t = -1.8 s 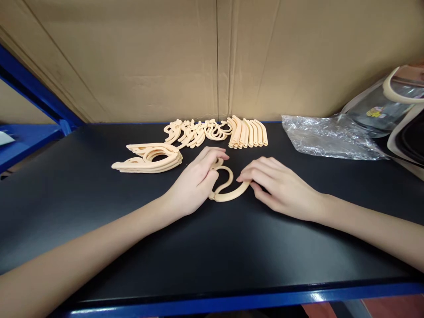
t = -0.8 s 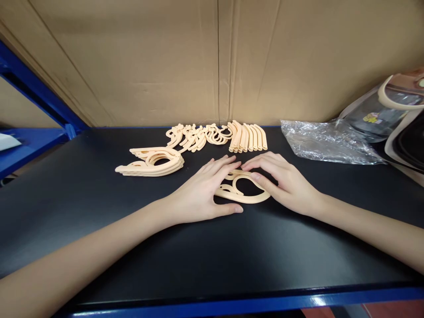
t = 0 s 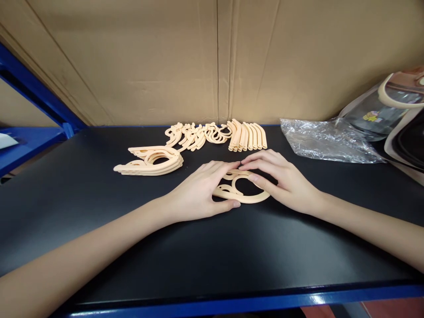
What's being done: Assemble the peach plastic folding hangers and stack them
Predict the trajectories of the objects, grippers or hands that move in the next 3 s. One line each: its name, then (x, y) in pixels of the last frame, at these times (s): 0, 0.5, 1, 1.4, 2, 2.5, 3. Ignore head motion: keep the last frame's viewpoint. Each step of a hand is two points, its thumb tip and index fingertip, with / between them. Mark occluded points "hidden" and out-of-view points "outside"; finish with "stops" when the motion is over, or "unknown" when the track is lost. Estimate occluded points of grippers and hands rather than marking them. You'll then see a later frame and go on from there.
assembled peach folding hanger: (243, 185) (217, 175) (156, 157) (151, 175) (163, 220) (188, 193) (151, 156)
left hand: (239, 204)/(244, 166) (207, 191)/(218, 151) (152, 161)/(160, 144) (148, 156)/(149, 139) (151, 231)/(179, 205) (187, 210)/(202, 181) (146, 166)/(161, 142)
right hand: (250, 178)/(239, 172) (257, 157)/(251, 161) (253, 163)/(248, 167) (252, 164)/(248, 169) (250, 165)/(247, 171) (249, 168)/(246, 174) (249, 170)/(246, 176)

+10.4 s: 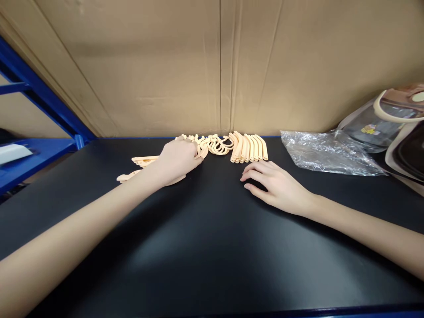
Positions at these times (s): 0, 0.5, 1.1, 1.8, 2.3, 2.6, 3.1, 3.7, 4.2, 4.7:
peach notched hanger end piece: hidden (195, 149) (237, 200) (239, 208) stops
peach notched hanger end piece: hidden hidden hidden hidden (216, 138) (249, 199) (245, 209) stops
peach hanger hook: hidden hidden hidden hidden hidden hidden hidden hidden (230, 141) (227, 194)
left hand: (201, 155)/(192, 162) (200, 154)/(195, 159) (233, 219)/(221, 227) (207, 156)/(200, 159) (221, 160)/(205, 170) (239, 219)/(227, 246) (240, 231)/(218, 257) (221, 144)/(221, 146) (216, 138)/(221, 141) (218, 206)/(216, 211)

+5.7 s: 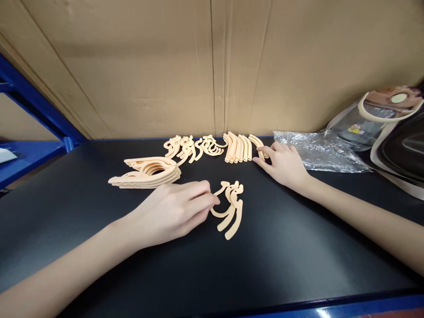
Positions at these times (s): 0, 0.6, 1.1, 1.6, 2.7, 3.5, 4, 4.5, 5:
peach notched hanger end piece: (231, 208) (231, 208) (231, 208) (231, 208) (235, 216) (234, 221) stops
peach notched hanger end piece: (238, 211) (238, 211) (238, 211) (238, 211) (247, 216) (248, 221) stops
peach hanger hook: (218, 200) (221, 198) (221, 198) (221, 198) (220, 210) (217, 217) stops
peach curved grooved hanger arm: (258, 147) (259, 148) (260, 147) (263, 149) (234, 170) (243, 179) (243, 179) (239, 179) (235, 187)
peach curved grooved hanger arm: (262, 144) (266, 141) (271, 142) (267, 147) (239, 164) (232, 162) (243, 169) (241, 174) (235, 181)
left hand: (208, 204)/(214, 205) (214, 209)/(219, 211) (214, 209)/(219, 211) (214, 210)/(220, 211) (225, 232)/(235, 214) (218, 200)/(225, 186) (220, 203)/(225, 193) (220, 201)/(224, 192) (219, 202)/(226, 189)
right hand: (256, 157)/(259, 152) (267, 154)/(268, 154) (264, 154)/(271, 154) (269, 154)/(271, 145) (246, 176)/(241, 167) (251, 168)/(242, 163) (258, 164)/(256, 171) (244, 179)/(246, 178) (245, 183)/(235, 178)

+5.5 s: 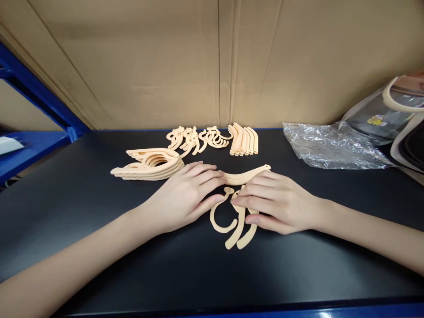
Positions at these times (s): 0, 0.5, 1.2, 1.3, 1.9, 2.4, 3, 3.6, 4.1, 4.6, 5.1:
peach notched hanger end piece: (252, 228) (252, 228) (264, 235) (264, 225) stops
peach hanger hook: (221, 212) (232, 219) (235, 219) (242, 194) (249, 157) (245, 159) (241, 166) (242, 162) (242, 162) (243, 164) (246, 164)
peach curved grooved hanger arm: (241, 180) (240, 181) (227, 185) (231, 186) (234, 208) (232, 214) (242, 217) (231, 218) (225, 203) (228, 212) (225, 201)
peach curved grooved hanger arm: (245, 175) (242, 176) (232, 177) stops
left hand: (224, 198)/(229, 185) (214, 189)/(223, 184) (213, 186)/(217, 183) (213, 185)/(216, 184) (208, 186)/(220, 182) (222, 206)/(217, 204) (230, 200)/(227, 200) (244, 228)/(231, 216) (216, 201)/(222, 202) (235, 220)/(216, 207) (233, 212)/(217, 203)
right hand: (245, 221)/(235, 206) (240, 214)/(223, 213) (242, 204)/(238, 206) (254, 187)/(250, 190) (258, 161)/(258, 164) (253, 167)/(254, 167) (250, 173)/(250, 173) (251, 169)/(251, 169) (250, 172)/(251, 170) (250, 176)/(253, 155) (248, 185)/(251, 182)

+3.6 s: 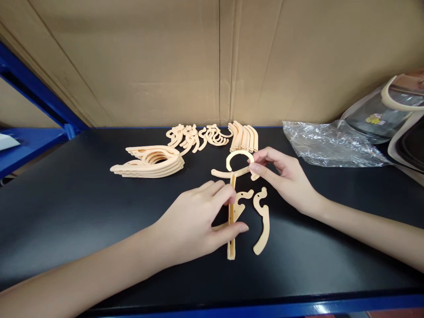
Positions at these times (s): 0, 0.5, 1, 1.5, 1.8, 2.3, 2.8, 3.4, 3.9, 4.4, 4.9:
peach hanger hook: (242, 159) (243, 160) (244, 162) (247, 161) (250, 163) (251, 163) (251, 165) (249, 172) stops
peach curved grooved hanger arm: (232, 215) (226, 200) (229, 209) (225, 198) (227, 195) (221, 195) (220, 187) (212, 197) (210, 193) (207, 192) (212, 193)
left hand: (244, 224)/(231, 212) (217, 198)/(223, 199) (236, 216)/(216, 204) (234, 208)/(218, 200) (229, 200)/(223, 199) (224, 196)/(226, 190) (224, 193)/(219, 192) (227, 199)/(234, 184) (227, 199)/(235, 187) (227, 199)/(238, 186) (230, 201)/(241, 187)
right hand: (251, 166)/(252, 167) (250, 169)/(251, 167) (250, 173)/(253, 152) (248, 182)/(251, 179) (247, 183)/(247, 177) (247, 181)/(248, 175) (248, 187)/(242, 170) (246, 193)/(245, 185) (246, 192)/(245, 182) (248, 187)/(248, 175) (246, 188)/(244, 183)

